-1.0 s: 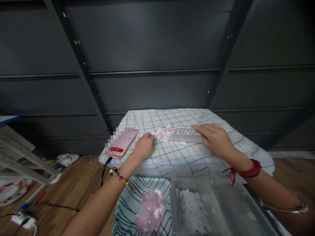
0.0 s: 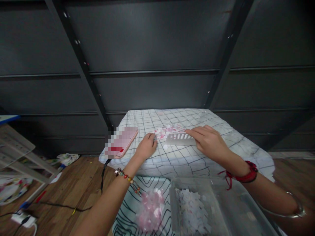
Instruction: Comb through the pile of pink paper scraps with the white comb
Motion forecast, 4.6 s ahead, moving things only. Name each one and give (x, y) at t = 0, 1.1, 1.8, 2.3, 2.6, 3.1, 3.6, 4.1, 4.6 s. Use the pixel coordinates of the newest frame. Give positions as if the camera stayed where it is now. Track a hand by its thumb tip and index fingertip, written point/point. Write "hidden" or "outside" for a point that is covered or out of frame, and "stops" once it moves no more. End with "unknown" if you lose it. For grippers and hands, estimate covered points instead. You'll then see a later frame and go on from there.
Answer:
white slotted plastic comb: (181, 138) (181, 141) (181, 142) (198, 143) (198, 132) (202, 135) (197, 138) (189, 135) (189, 123)
left hand: (156, 140)/(157, 136) (160, 145)/(162, 137) (161, 147)/(165, 140) (161, 146)/(164, 138) (162, 146)/(165, 135) (171, 147)/(173, 135) (169, 145)/(169, 134) (168, 145)/(169, 134) (160, 139)/(163, 131)
right hand: (198, 136)/(185, 133) (195, 132)/(183, 133) (196, 132)/(184, 134) (213, 130)/(200, 132) (216, 127)/(201, 124) (221, 131)/(206, 127) (217, 134)/(202, 132) (207, 132)/(193, 128) (202, 118)/(196, 116)

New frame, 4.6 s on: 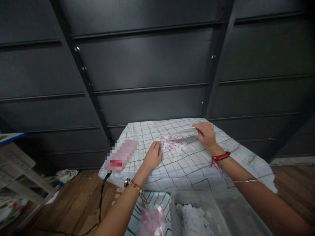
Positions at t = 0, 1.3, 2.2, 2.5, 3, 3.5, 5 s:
white slotted plastic comb: (186, 134) (184, 143) (187, 144) (182, 143) (184, 143) (182, 144) (185, 144)
right hand: (197, 129)/(191, 128) (194, 136)/(188, 134) (194, 135)/(190, 133) (192, 136)/(188, 134) (192, 136)/(188, 133) (191, 136)/(186, 135) (193, 136)/(188, 134)

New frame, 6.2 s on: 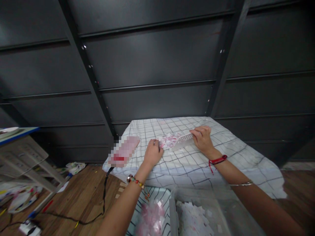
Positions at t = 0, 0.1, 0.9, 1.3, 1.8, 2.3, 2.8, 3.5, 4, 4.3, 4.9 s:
white slotted plastic comb: (184, 141) (184, 141) (185, 140) (183, 139) (182, 141) (179, 142) (176, 141) (190, 136) (195, 145) (198, 145) (192, 143)
right hand: (193, 134)/(189, 132) (194, 133)/(190, 131) (194, 134)/(190, 131) (194, 133)/(189, 130) (192, 134)/(187, 133) (189, 135)/(184, 134) (186, 134)/(180, 133) (205, 132)/(197, 130) (213, 141)/(201, 139) (216, 140)/(204, 139) (210, 140)/(197, 138)

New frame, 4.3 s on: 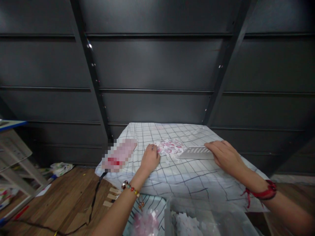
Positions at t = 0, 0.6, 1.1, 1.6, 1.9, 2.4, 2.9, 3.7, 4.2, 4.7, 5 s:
white slotted plastic comb: (197, 153) (191, 151) (193, 150) (193, 151) (192, 153) (190, 155) (190, 156) (199, 156) (192, 156) (190, 156) (189, 157)
right hand: (215, 150)/(203, 147) (209, 149)/(197, 146) (209, 148)/(198, 145) (209, 148)/(198, 145) (210, 150)/(198, 148) (208, 152)/(195, 149) (209, 153)/(195, 151) (217, 152)/(204, 149) (211, 153)/(199, 151) (210, 153)/(197, 151) (208, 154)/(195, 152)

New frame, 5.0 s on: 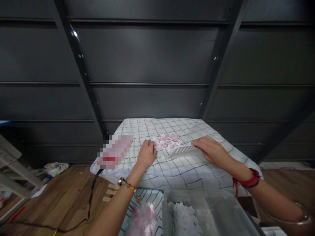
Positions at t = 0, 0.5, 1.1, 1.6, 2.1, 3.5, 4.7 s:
white slotted plastic comb: (185, 151) (189, 156) (183, 165) (189, 144) (193, 144) (177, 149) (187, 149)
left hand: (154, 149)/(156, 144) (154, 149)/(156, 144) (154, 149)/(156, 144) (152, 148)/(153, 140) (150, 159)/(149, 150) (150, 161)/(149, 151) unknown
right hand: (203, 147)/(191, 146) (206, 154)/(196, 150) (201, 159)/(192, 158) (205, 141)/(195, 138) (210, 142)/(199, 138) (194, 145)/(183, 144) (203, 141)/(191, 142)

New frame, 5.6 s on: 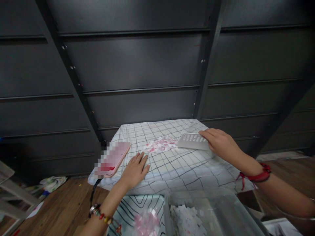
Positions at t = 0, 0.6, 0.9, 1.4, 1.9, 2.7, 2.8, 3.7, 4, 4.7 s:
white slotted plastic comb: (193, 141) (184, 142) (184, 140) (192, 140) (189, 143) (190, 145) (189, 145) (186, 148) (190, 148) (186, 152)
left hand: (149, 166)/(147, 156) (162, 167)/(168, 161) (162, 168)/(167, 161) (161, 168)/(167, 160) (161, 168)/(167, 160) (162, 168)/(167, 161) (161, 168)/(167, 161) (162, 168)/(167, 161) (162, 168)/(167, 161) (155, 159)/(160, 160)
right hand: (209, 138)/(198, 135) (198, 138)/(188, 136) (198, 137)/(189, 134) (208, 137)/(198, 134) (205, 139)/(195, 136) (205, 141)/(194, 138) (205, 141)/(194, 139) (202, 144)/(190, 143) (205, 142)/(195, 141) (203, 150)/(194, 147)

